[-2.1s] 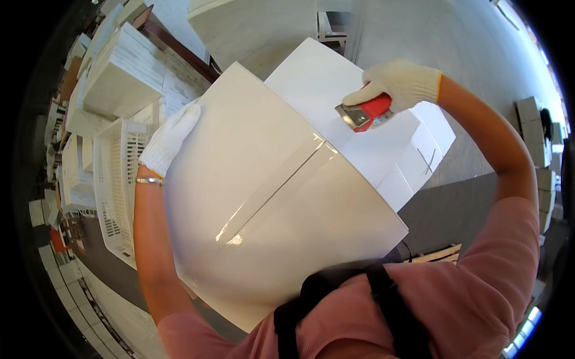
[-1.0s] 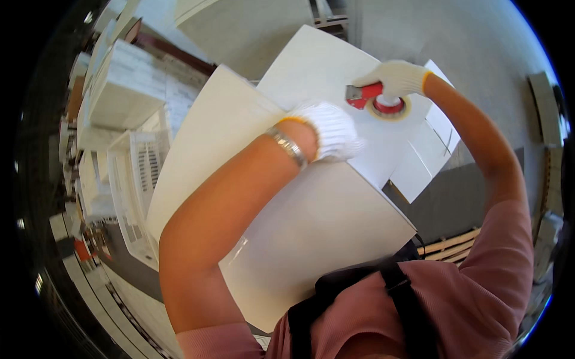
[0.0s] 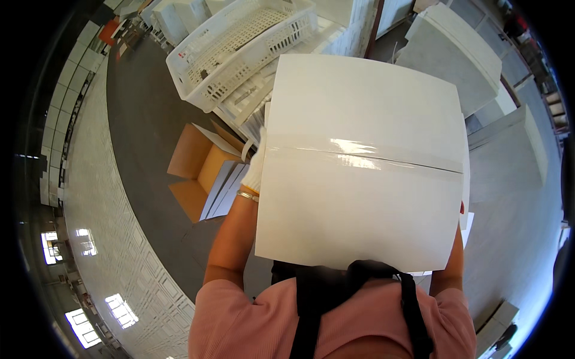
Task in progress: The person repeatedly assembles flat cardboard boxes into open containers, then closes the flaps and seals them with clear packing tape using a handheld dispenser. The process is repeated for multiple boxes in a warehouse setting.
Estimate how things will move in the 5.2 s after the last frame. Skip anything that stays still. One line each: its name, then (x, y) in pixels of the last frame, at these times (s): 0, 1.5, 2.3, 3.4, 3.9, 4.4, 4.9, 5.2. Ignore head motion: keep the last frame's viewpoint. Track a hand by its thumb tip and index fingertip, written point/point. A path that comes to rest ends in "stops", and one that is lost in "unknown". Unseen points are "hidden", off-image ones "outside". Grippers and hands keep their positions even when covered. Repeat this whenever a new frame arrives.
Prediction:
white cardboard box with brown interior: (361, 162) (359, 159) (341, 154) (325, 173) (323, 172) (325, 168) (318, 185) (296, 227)
left hand: (272, 128)/(295, 126) (227, 159)/(234, 160) (187, 147)/(181, 142) (217, 227)/(216, 218) (250, 172)/(238, 159) (297, 173)/(281, 159) (222, 239)/(203, 233) (224, 284)/(222, 274)
right hand: (474, 136)/(451, 118) (469, 178)/(461, 177) (391, 61)/(392, 53) (439, 102)/(429, 107) (404, 115)/(400, 92) (354, 161)/(351, 135) (438, 122)/(439, 99) (417, 138)/(403, 119)

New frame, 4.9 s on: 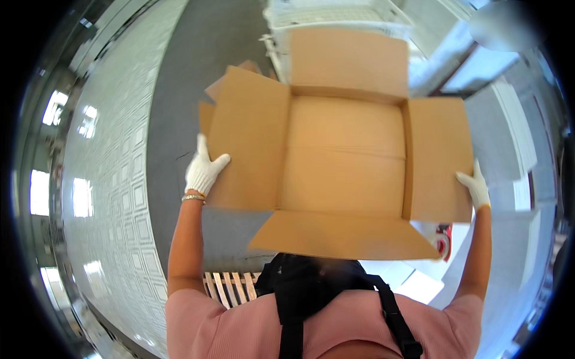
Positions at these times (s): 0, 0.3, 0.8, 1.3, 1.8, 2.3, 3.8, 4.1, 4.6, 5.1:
white cardboard box with brown interior: (343, 153) (306, 171) (186, 90) (229, 96) (236, 106) stops
white cardboard box with brown interior: (404, 267) (404, 267) (404, 267) (404, 267) (404, 267) (404, 267) (445, 188) (453, 181) (460, 179) (492, 176)
red packing tape dispenser: (442, 242) (442, 242) hidden hidden hidden hidden (439, 240) (434, 243) (443, 240) (457, 243)
left hand: (227, 156)/(213, 142) (200, 198)/(202, 191) (119, 169)/(120, 167) (185, 139)/(187, 141) (195, 148)/(191, 151) (224, 163)/(214, 150) (293, 139)/(283, 136) (285, 135)/(280, 136) (293, 134)/(278, 118) (283, 119)/(267, 104)
right hand: (462, 174)/(471, 158) (443, 164)/(438, 145) (250, 31)/(256, 18) (287, 74)/(293, 71) (295, 88)/(303, 76) (305, 119)/(305, 97) (439, 234)/(447, 227) (436, 245)/(451, 238) (445, 240)/(451, 241) (461, 246)/(460, 243)

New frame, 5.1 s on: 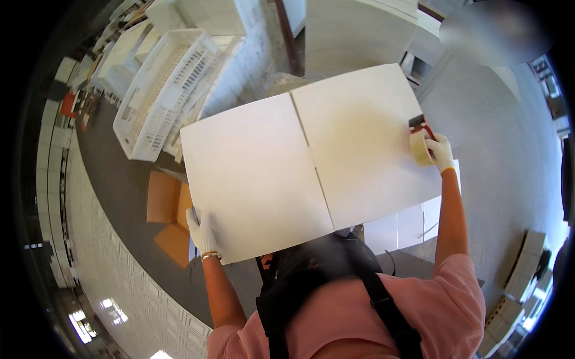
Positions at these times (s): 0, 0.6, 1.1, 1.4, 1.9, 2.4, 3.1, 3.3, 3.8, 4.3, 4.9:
white cardboard box with brown interior: (313, 162) (259, 158) (225, 180) (176, 230) (222, 185) (231, 183) (205, 162) (190, 170) (210, 177) (209, 171) (254, 157)
red packing tape dispenser: (421, 142) (416, 141) (406, 138) stops
left hand: (204, 212)/(189, 210) (115, 262)/(118, 258) (136, 292)/(135, 285) (144, 296)/(136, 283) (124, 250)/(114, 240) (109, 204)/(118, 199) (113, 189)/(109, 177) (97, 191)/(98, 176) (104, 152)/(100, 128) (138, 173)/(137, 175) (247, 169)/(247, 131)
right hand: (426, 142)/(424, 139) (418, 142)/(416, 139) (357, 90)/(365, 47) (288, 56)/(281, 23) (324, 38)/(318, 13) (332, 44)/(299, 11) (382, 58)/(369, 58) (403, 59)/(410, 63) (339, 85)/(352, 81) (308, 126)/(314, 119) (292, 146)/(262, 135)

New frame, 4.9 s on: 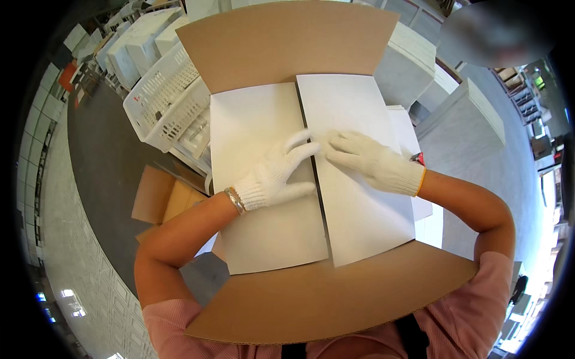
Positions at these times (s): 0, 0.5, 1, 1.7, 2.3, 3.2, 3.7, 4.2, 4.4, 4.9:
white cardboard box with brown interior: (314, 175) (312, 187) (304, 168) (287, 180) (303, 173) (299, 171) (289, 168) (273, 175) (262, 180) (262, 180)
red packing tape dispenser: (418, 160) (418, 160) (418, 160) hidden hidden (409, 172) (395, 116) (267, 166) stops
left hand: (310, 185)/(317, 148) (318, 199)/(325, 169) (218, 134)/(236, 116) (244, 195)/(202, 153) (237, 188)/(236, 162) (210, 180)/(211, 164) (224, 177)/(227, 160) (230, 175)/(229, 158) (249, 168)/(242, 148) (280, 146)/(295, 156)
right hand: (354, 170)/(331, 156) (438, 294)/(401, 278) (373, 179)/(362, 151) (336, 109)/(331, 87) (382, 141)/(387, 115) (410, 179)/(415, 166) (414, 119)/(406, 89) (328, 156)/(298, 119) (330, 158)/(302, 120) (333, 156)/(300, 122)

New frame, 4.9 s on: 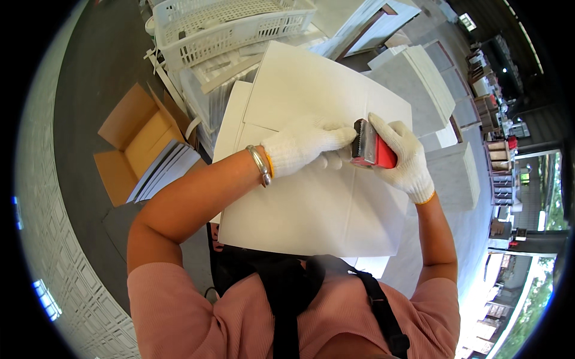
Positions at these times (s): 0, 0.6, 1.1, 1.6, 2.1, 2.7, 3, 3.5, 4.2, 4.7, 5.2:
white cardboard box with brown interior: (319, 153) (299, 142) (296, 139) (301, 146) (298, 145) (313, 157) (307, 171) (319, 168) (335, 173) stops
red packing tape dispenser: (372, 146) (346, 149) (321, 145) (318, 145) (321, 147) (297, 141) (286, 149) (394, 187) (420, 200) (425, 198) (448, 203)
left hand: (355, 128)/(352, 144) (237, 115)/(237, 126) (224, 117)/(237, 121) (238, 133)/(236, 143) (239, 109)/(238, 93) (375, 74)/(369, 67) (384, 95)/(366, 97) (374, 94)/(364, 100) (373, 91)/(364, 95) (370, 87)/(360, 90) (375, 88)/(362, 92)
right hand: (378, 160)/(371, 116) (363, 164)/(337, 127) (351, 156)/(309, 124) (347, 155)/(305, 123) (347, 157)/(309, 126) (323, 150)/(295, 125) (318, 156)/(293, 127) (423, 185)/(404, 164) (429, 208)/(422, 185) (434, 211)/(431, 181) (458, 210)/(453, 184)

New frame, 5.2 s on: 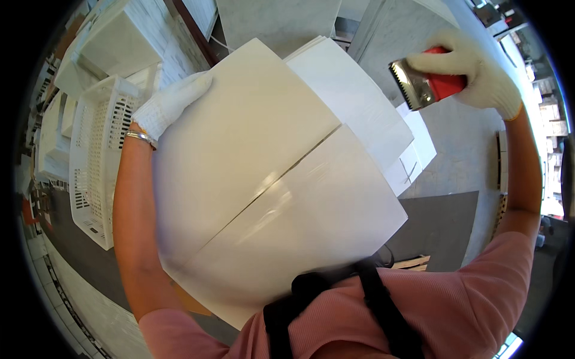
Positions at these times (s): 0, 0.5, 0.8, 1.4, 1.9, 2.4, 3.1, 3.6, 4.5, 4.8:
white cardboard box with brown interior: (274, 184) (276, 186) (278, 184) (271, 181) (280, 174) (267, 180) (249, 195) (257, 190) (246, 190) (245, 166)
red packing tape dispenser: (428, 79) (417, 78) (397, 89) (354, 115) (358, 108) (372, 109) (377, 117) (383, 128) hidden hidden
left hand: (207, 77)/(214, 82) (211, 76)/(217, 79) (209, 78)/(216, 81) (202, 81)/(207, 70) (345, 140)/(345, 132) (385, 131)/(341, 131) (203, 213)/(173, 181) (170, 248)/(177, 229) (171, 258)/(158, 236) (180, 259)/(181, 256)
right hand: (449, 82)/(412, 64) (437, 80)/(398, 67) (416, 88)/(380, 81) (374, 120)/(339, 104) (386, 97)/(345, 99) (383, 112)/(358, 92) (316, 133)/(290, 89) (354, 77)/(318, 63) (339, 101)/(317, 72) (361, 89)/(361, 78)

